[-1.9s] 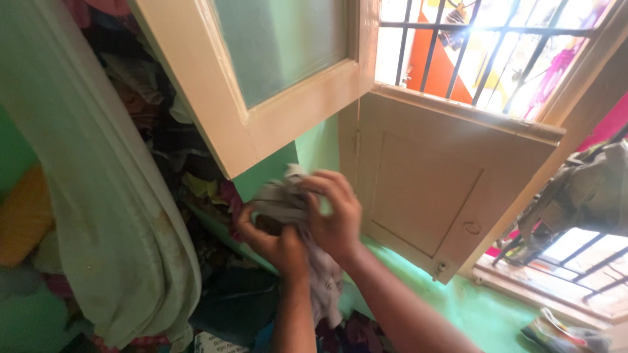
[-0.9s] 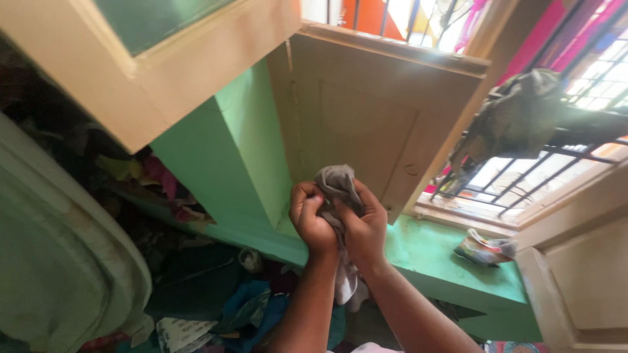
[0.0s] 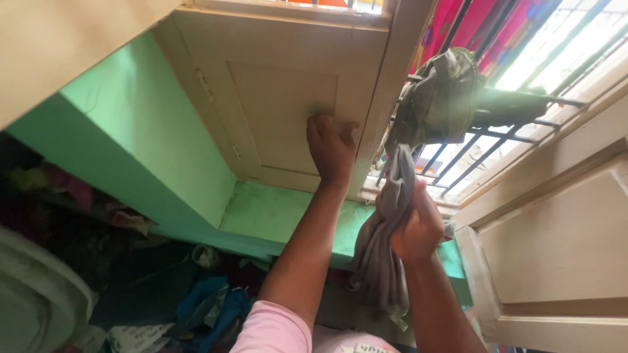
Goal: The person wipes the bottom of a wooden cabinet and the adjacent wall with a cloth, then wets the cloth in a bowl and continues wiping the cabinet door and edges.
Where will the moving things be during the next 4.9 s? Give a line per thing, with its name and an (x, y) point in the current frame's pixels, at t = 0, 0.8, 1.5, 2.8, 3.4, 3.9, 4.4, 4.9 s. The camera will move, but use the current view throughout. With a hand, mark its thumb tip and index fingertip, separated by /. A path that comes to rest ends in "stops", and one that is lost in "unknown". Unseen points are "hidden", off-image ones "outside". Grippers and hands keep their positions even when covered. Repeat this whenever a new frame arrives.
grey cloth: (385, 235) (335, 206) (339, 194) (360, 163) (363, 158) (367, 179) (358, 181) (358, 174)
beige wooden shutter with ring pull: (283, 113) (294, 119) stops
left hand: (351, 126)/(334, 121) (353, 136)/(336, 122) (363, 116)/(368, 92) (374, 92)/(377, 75) (380, 64)/(383, 45) (382, 82)/(385, 62) (379, 107)/(378, 102) (372, 70)/(369, 66)
right hand: (421, 184)/(400, 164) (381, 107)/(375, 94) (366, 100)/(371, 97) (387, 81)/(386, 74) (394, 58)/(396, 49) (394, 74)/(398, 62) (384, 100)/(387, 103) (383, 66)/(389, 71)

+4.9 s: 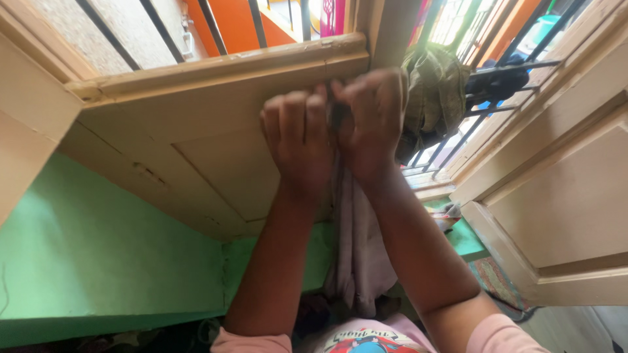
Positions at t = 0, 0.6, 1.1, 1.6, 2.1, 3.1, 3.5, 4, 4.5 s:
grey cloth: (357, 226) (359, 231) (354, 254) (358, 261) (355, 261) (357, 266) stops
left hand: (326, 100)/(321, 99) (336, 138)/(335, 122) (345, 179)/(346, 177) (339, 186)/(340, 180) (340, 193)/(342, 190) (339, 210)/(340, 205) (342, 208)/(342, 203) (349, 225)/(337, 219) (334, 220)/(330, 219)
right hand: (336, 90)/(346, 95) (352, 125)/(352, 113) (357, 179)/(354, 173) (356, 186)/(347, 178) (348, 193)/(348, 188) (346, 207)/(349, 204) (352, 207)/(351, 202) (353, 215)/(349, 212) (344, 217)/(341, 215)

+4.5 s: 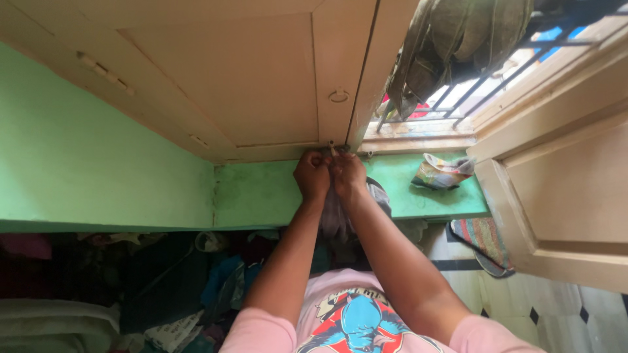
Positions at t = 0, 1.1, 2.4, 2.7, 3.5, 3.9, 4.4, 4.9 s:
grey cloth: (336, 211) (338, 218) (333, 219) (333, 218) (362, 200) (305, 221) (289, 194) (294, 179)
left hand: (324, 159)/(320, 158) (329, 160)/(325, 160) (322, 155)/(322, 150) (325, 154)/(326, 147) (313, 168)/(310, 164) (299, 122)/(294, 113) (303, 90)/(292, 73) (302, 53)/(295, 40)
right hand: (335, 159)/(333, 156) (337, 173)/(334, 162) (339, 160)/(341, 150) (324, 159)/(332, 144) (321, 170)/(326, 160) (301, 129)/(307, 110) (310, 95)/(305, 60) (319, 49)/(313, 25)

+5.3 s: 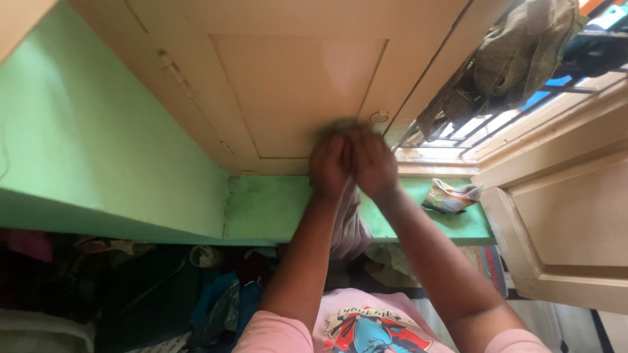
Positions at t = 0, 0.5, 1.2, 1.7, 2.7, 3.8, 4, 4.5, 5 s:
grey cloth: (349, 216) (352, 195) (345, 226) (341, 209) (311, 231) (336, 207) (323, 230) (339, 228) (334, 229)
left hand: (347, 142)/(345, 146) (360, 90)/(357, 88) (336, 168)/(332, 171) (291, 172)/(290, 174) (283, 171)/(284, 171) (279, 171)/(279, 172) (301, 171)/(301, 172) (327, 169)/(325, 172) (324, 169)/(323, 174)
right hand: (350, 146)/(351, 133) (374, 87)/(373, 74) (340, 170)/(341, 164) (298, 178)/(299, 172) (296, 181)/(292, 172) (290, 179)/(287, 173) (314, 180)/(309, 168) (338, 184)/(338, 179) (331, 182)/(334, 166)

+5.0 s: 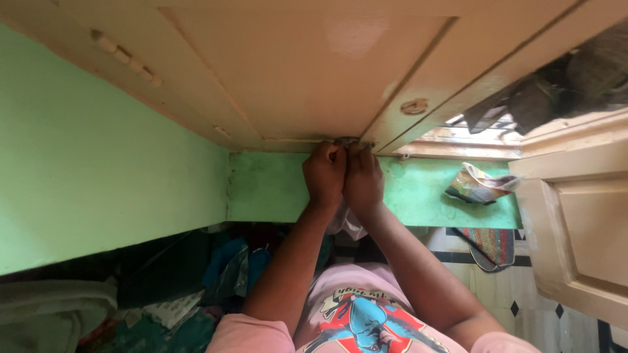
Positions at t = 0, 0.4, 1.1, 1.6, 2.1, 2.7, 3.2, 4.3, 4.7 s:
grey cloth: (345, 214) (342, 186) (281, 216) (234, 210) (236, 207) (197, 186) (251, 193) (318, 205) (328, 193)
left hand: (340, 146)/(339, 152) (276, 144)/(276, 147) (233, 99)/(233, 109) (165, 46)/(170, 64) (186, 59)/(189, 65) (249, 43)/(210, 0) (209, 37)/(187, 15) (362, 97)/(353, 86) (339, 136)/(337, 132)
right hand: (348, 161)/(352, 143) (293, 158)/(290, 138) (256, 120)/(245, 97) (205, 93)/(193, 44) (189, 87)/(181, 31) (294, 70)/(286, 23) (240, 66)/(220, 12) (366, 94)/(375, 73) (349, 138)/(347, 129)

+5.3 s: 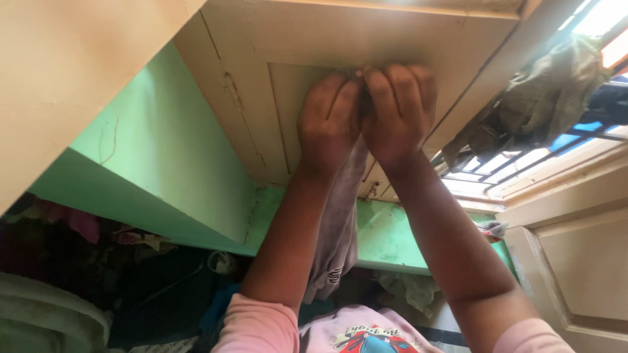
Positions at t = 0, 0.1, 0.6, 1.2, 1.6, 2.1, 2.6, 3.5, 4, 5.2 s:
grey cloth: (339, 211) (339, 209) (333, 225) (310, 202) (313, 226) (311, 215) (289, 167) (269, 205) (266, 203) (305, 225)
left hand: (355, 91)/(351, 84) (356, 97)/(353, 90) (329, 171)/(327, 172) (301, 81)/(299, 80) (303, 165)/(303, 164) (308, 77)/(307, 77) outside (241, 106)/(231, 98) (240, 107)/(232, 94) (287, 172)/(283, 168)
right hand: (368, 84)/(373, 71) (365, 97)/(367, 85) (336, 174)/(339, 175) (314, 79)/(318, 78) (309, 168)/(312, 166) (322, 74)/(327, 67) outside (247, 113)/(235, 100) (246, 112)/(240, 105) (286, 178)/(280, 167)

